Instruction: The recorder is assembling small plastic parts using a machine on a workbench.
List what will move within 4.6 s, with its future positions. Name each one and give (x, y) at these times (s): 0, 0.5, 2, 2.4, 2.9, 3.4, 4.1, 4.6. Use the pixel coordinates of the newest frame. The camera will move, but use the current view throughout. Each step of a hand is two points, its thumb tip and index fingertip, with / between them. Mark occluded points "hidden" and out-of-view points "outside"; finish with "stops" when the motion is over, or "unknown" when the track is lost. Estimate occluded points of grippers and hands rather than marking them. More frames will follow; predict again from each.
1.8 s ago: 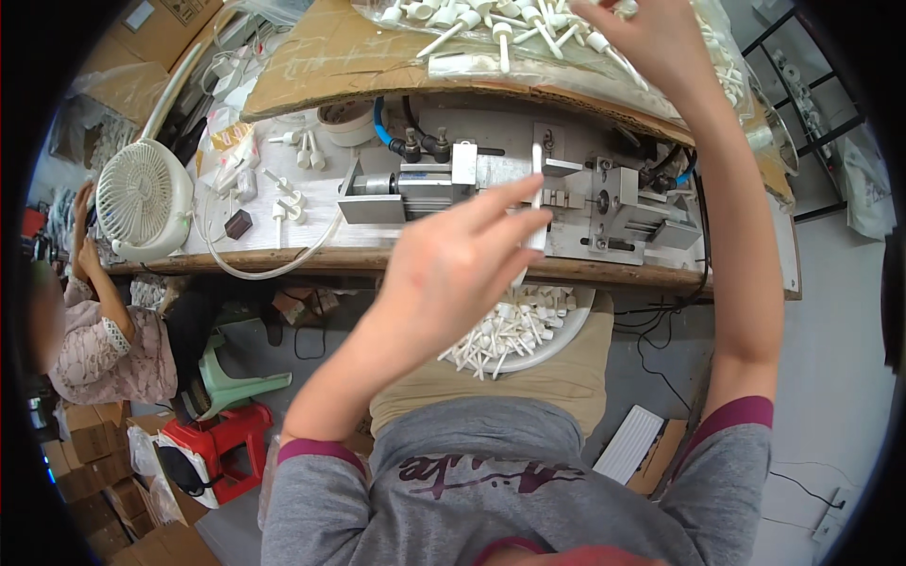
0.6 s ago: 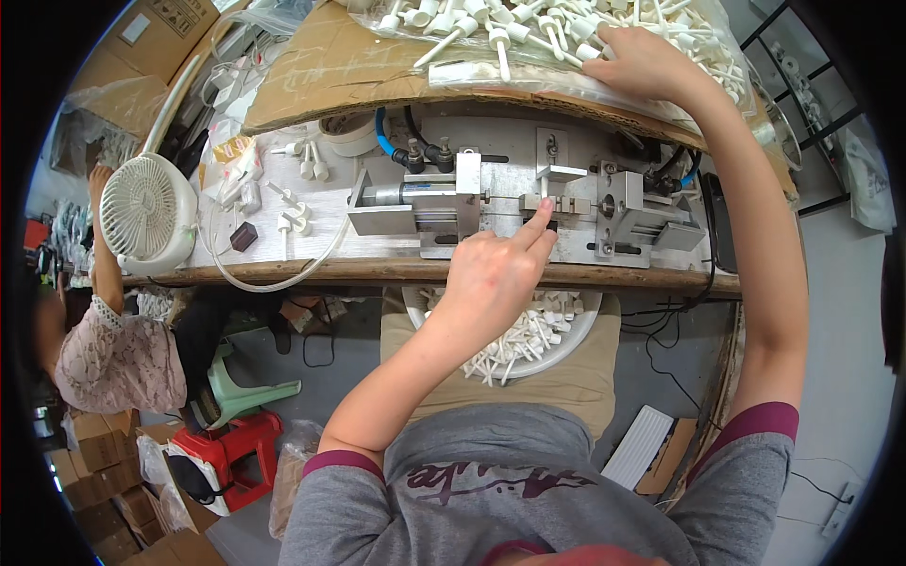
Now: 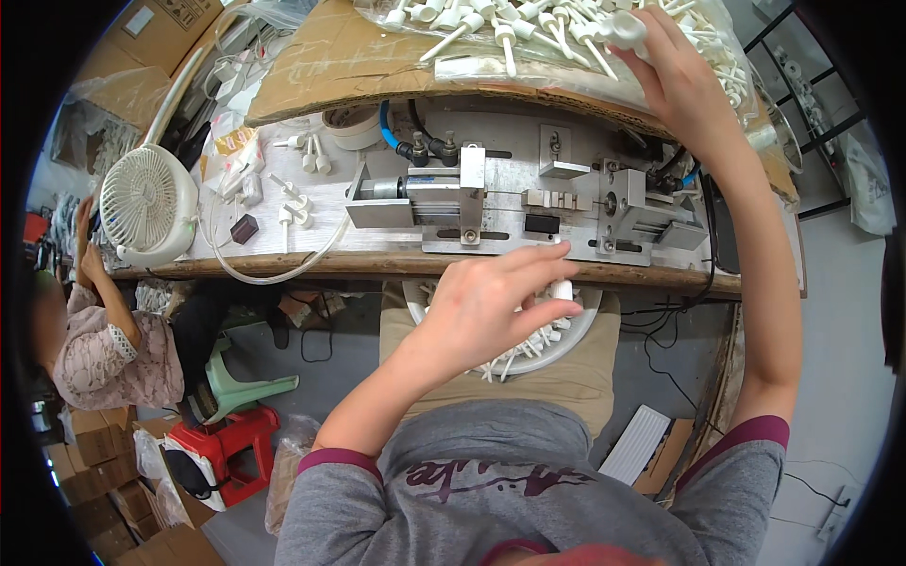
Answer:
white plastic applicator cap: hidden (570, 235) (543, 226) hidden hidden hidden hidden hidden
white plastic applicator cap: (623, 30) (600, 296) (603, 295) (548, 219) (549, 197) (553, 228) (556, 214) hidden
white plastic applicator cap: hidden (617, 337) (603, 333) (644, 307) (621, 302) (635, 284) (657, 256) (635, 271)
left hand: (561, 299)/(568, 261) (554, 267)/(556, 219) (580, 315)/(590, 269) (542, 272)/(552, 244) (549, 272)/(555, 236) (550, 281)/(559, 248) (559, 294)/(550, 265) unknown
right hand: (608, 77)/(614, 28) (589, 285)/(586, 245) (606, 288)/(605, 252) (629, 256)/(635, 229) (606, 276)/(621, 255) (631, 260)/(643, 261) (663, 282)/(661, 248) (599, 299)/(610, 271)

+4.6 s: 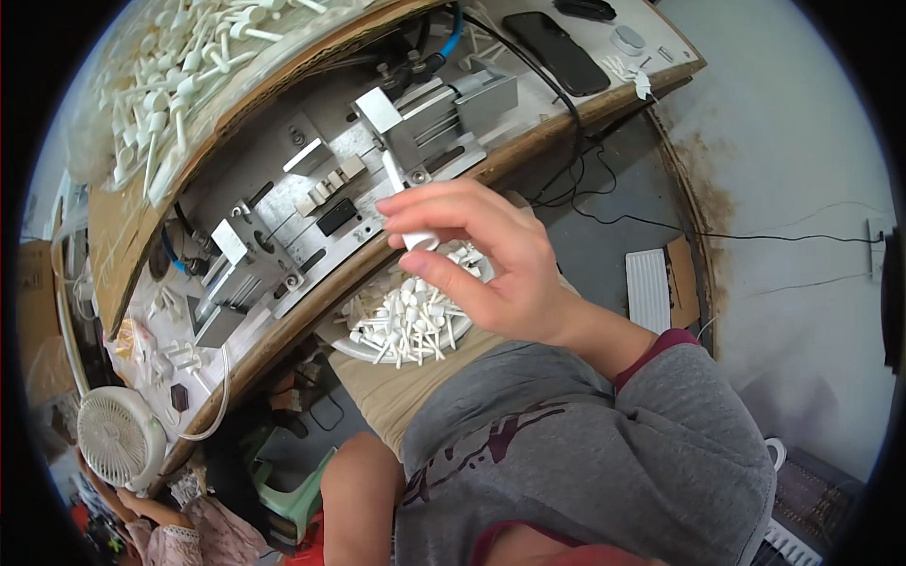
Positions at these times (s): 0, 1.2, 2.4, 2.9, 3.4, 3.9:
white plastic applicator cap: (408, 209) (357, 208) (322, 240) hidden hidden hidden
white plastic applicator cap: hidden hidden (196, 66) (273, 203) (348, 216) (329, 187)
white plastic applicator cap: hidden hidden hidden hidden (267, 26) (276, 9)
right hand: (411, 259)/(391, 227) (386, 246)/(363, 223) (315, 165)/(318, 139) (240, 47)/outside (269, 44)/(259, 21) (292, 20)/(291, 3)

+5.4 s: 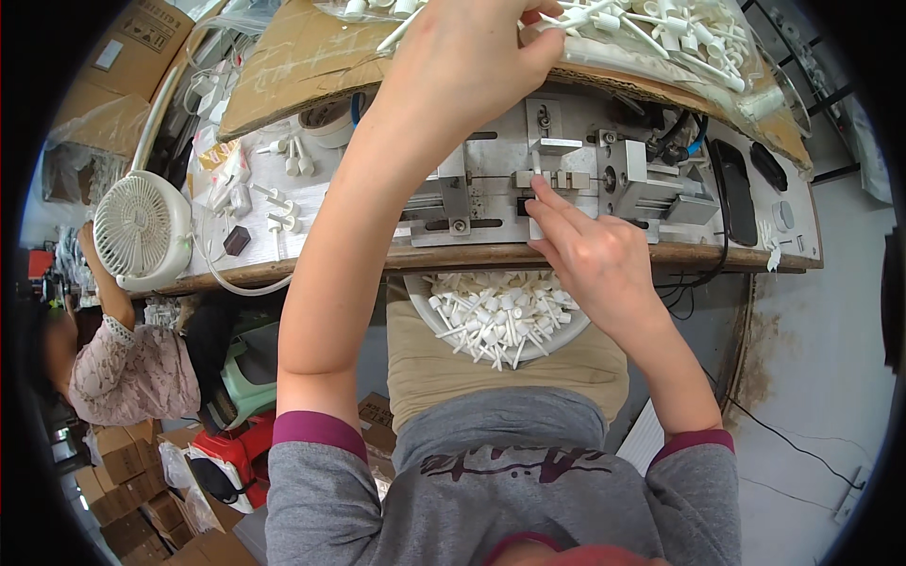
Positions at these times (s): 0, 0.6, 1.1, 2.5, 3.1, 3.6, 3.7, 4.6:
white plastic applicator cap: (553, 21) (530, 188) (538, 169) hidden hidden hidden hidden hidden
white plastic applicator cap: hidden hidden hidden (577, 283) (538, 177) (539, 184) (538, 203) hidden
white plastic applicator cap: hidden hidden hidden (610, 244) (635, 258) (609, 265) (610, 266) (538, 178)
white plastic applicator cap: hidden hidden hidden (629, 256) (650, 276) (629, 281) (624, 283) (606, 267)
white plastic applicator cap: hidden hidden hidden (665, 239) (686, 258) (671, 260) (667, 257) (653, 244)
left hand: (550, 32)/(537, 27) (520, 240)/(534, 196) (540, 241)/(545, 216) (554, 335)/(571, 297) (539, 244)/(542, 215) (550, 267)/(560, 224) (570, 304)/(592, 260) (544, 254)/(550, 220)
right hand: (552, 241)/(548, 224) (583, 46)/(588, 24) (596, 17)/(590, 7) (594, 218)/(579, 220) (656, 205)/(621, 241) (617, 235)/(610, 242) (612, 236)/(602, 241) (612, 249)/(607, 242)

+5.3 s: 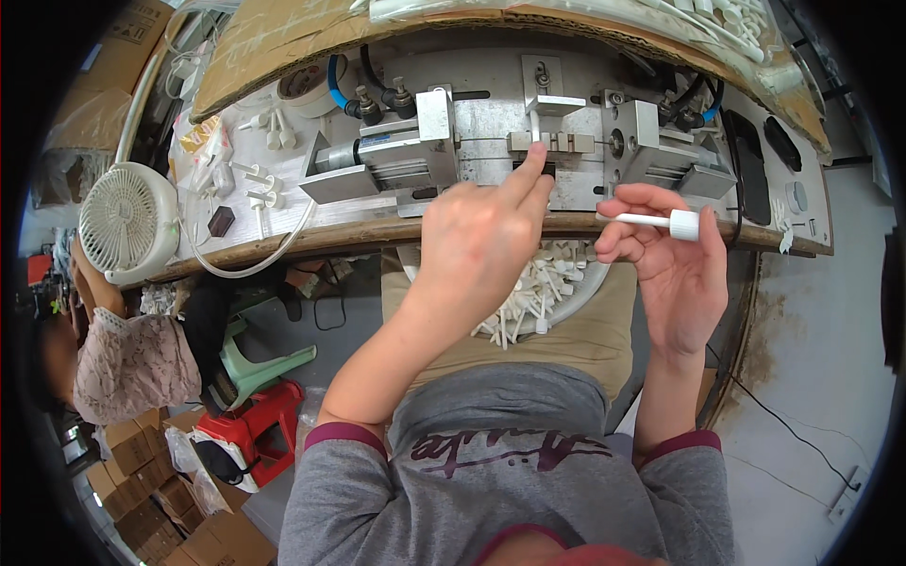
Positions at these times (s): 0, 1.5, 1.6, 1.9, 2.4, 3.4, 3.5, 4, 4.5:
white plastic applicator cap: (661, 222) (541, 158) (541, 158) hidden hidden hidden hidden hidden hidden
white plastic applicator cap: hidden (515, 148) (517, 148) (539, 144) (537, 132) hidden hidden hidden hidden
white plastic stick: hidden hidden hidden hidden outside (801, 246) (799, 235) (785, 181) hidden
left hand: (533, 219)/(539, 190) (504, 202)/(510, 153) (515, 214)/(520, 168) (535, 222)/(539, 195) (538, 218)/(539, 183) (531, 265)/(544, 187) (556, 288)/(582, 229) (501, 310)/(517, 272) (518, 318)/(530, 262)
right hand: (708, 205)/(627, 193) outside outside outside outside (791, 236)/(795, 230) (787, 223)/(792, 219) (766, 177)/(774, 181) (703, 244)/(733, 227)

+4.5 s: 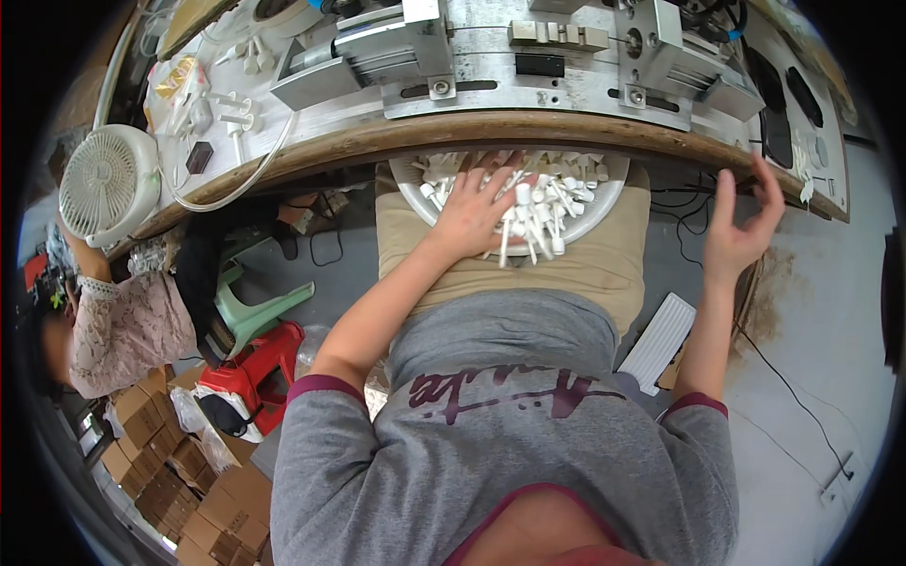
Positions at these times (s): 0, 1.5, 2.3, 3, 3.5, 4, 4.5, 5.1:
white plastic applicator cap: hidden hidden hidden (520, 5) (539, 34) (538, 68) hidden hidden
white plastic applicator cap: hidden hidden hidden hidden outside (601, 77) (531, 34) hidden
left hand: (521, 240)/(533, 179) (549, 262)/(580, 205) unknown

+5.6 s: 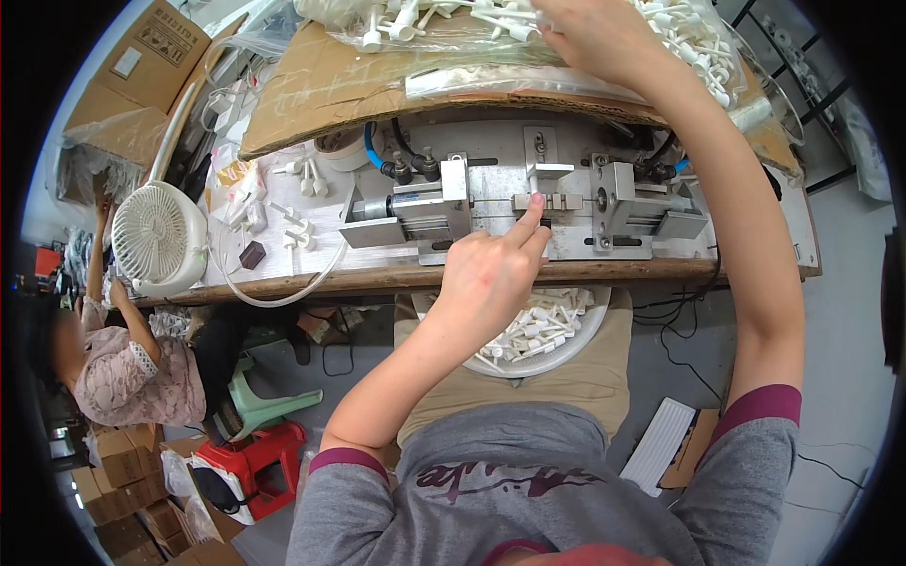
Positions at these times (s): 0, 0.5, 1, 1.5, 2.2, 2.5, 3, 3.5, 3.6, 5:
white plastic applicator cap: hidden (603, 130) (553, 240) (540, 197) hidden hidden hidden hidden hidden hidden
white plastic applicator cap: hidden hidden (609, 230) (610, 278) (557, 261) (540, 202) (540, 221) hidden hidden hidden
white plastic applicator cap: hidden hidden (647, 245) (642, 275) (647, 268) (642, 279) (606, 290) (539, 197) (539, 194) hidden
white plastic applicator cap: hidden hidden (699, 225) (688, 236) (685, 224) (685, 240) (655, 244) (643, 258) (639, 254) hidden
left hand: (535, 260)/(538, 238) (566, 213)/(553, 145) (549, 273)/(557, 240) (536, 263)/(540, 238) (546, 309)/(553, 280) (537, 268)/(542, 244) (581, 322)/(601, 282) (539, 262)/(543, 238) stops
right hand: (553, 36)/(555, 17) (626, 79)/(619, 78) (668, 204)/(623, 219) (664, 224)/(640, 266) (661, 216)/(631, 239) (658, 231)/(631, 264) (625, 238)/(607, 263) (663, 241)/(623, 284) (651, 241)/(618, 275) (554, 44)/(561, 30)

